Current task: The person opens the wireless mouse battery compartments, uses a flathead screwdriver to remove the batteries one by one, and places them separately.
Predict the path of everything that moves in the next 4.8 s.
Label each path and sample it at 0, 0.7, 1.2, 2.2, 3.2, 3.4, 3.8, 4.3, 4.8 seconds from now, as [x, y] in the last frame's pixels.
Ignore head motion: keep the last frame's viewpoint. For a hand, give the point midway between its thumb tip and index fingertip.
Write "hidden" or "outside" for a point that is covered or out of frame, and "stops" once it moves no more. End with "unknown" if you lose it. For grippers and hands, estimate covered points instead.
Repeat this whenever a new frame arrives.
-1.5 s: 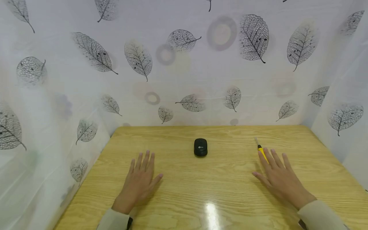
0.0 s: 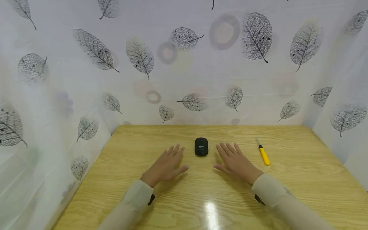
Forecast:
left hand: [186, 157] [196, 149] [200, 148] [202, 150] [205, 152] [205, 152] [201, 152] [203, 151] [203, 146]
right hand: [216, 156] [206, 147] [203, 147] [204, 150] [206, 152] [207, 152] [207, 152] [208, 151] [207, 147]

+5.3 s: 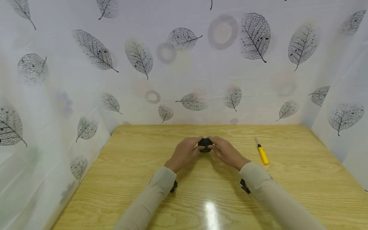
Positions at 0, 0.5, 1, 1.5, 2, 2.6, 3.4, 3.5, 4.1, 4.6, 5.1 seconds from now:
black wireless mouse: [205, 145] [206, 148] [205, 150] [205, 152] [205, 154] [203, 155] stops

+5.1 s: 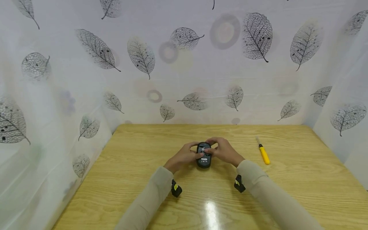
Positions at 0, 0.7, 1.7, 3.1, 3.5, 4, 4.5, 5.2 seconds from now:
black battery cover: [205, 144] [206, 142] [208, 138] [214, 143] stops
right hand: [205, 147] [207, 146] [208, 139] [216, 144] [216, 145] [216, 144] [217, 143] [232, 139]

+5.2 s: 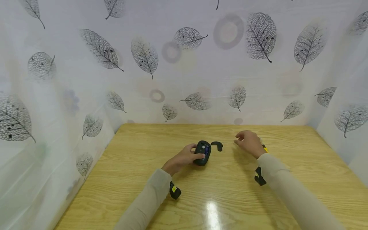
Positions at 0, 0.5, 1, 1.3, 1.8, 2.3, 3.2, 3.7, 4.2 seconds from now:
yellow-handled flathead screwdriver: [266, 149] [266, 149] [266, 149] [267, 153] [266, 152] [264, 151] [256, 146] [251, 145] [245, 142]
right hand: [235, 139] [250, 142] [263, 148] [267, 152] [267, 156] [268, 157] [261, 152] [254, 147] [249, 144]

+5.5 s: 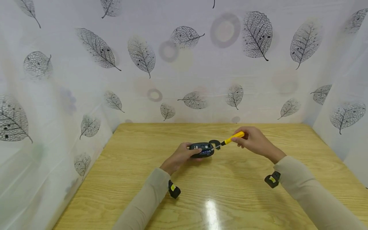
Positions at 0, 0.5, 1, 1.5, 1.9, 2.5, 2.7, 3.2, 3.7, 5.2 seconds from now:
yellow-handled flathead screwdriver: [228, 141] [228, 142] [228, 145] [230, 147] [230, 147] [231, 148] [230, 149] [231, 152] stops
right hand: [232, 139] [229, 141] [232, 144] [235, 148] [237, 147] [239, 149] [239, 151] [239, 154] stops

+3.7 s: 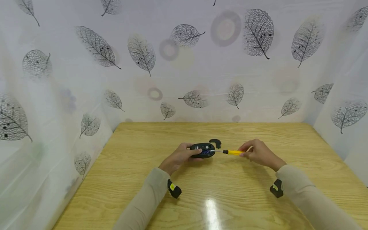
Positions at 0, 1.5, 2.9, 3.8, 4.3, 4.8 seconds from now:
yellow-handled flathead screwdriver: [231, 152] [231, 152] [248, 141] [259, 145] stops
right hand: [239, 154] [237, 154] [255, 149] [263, 153] stops

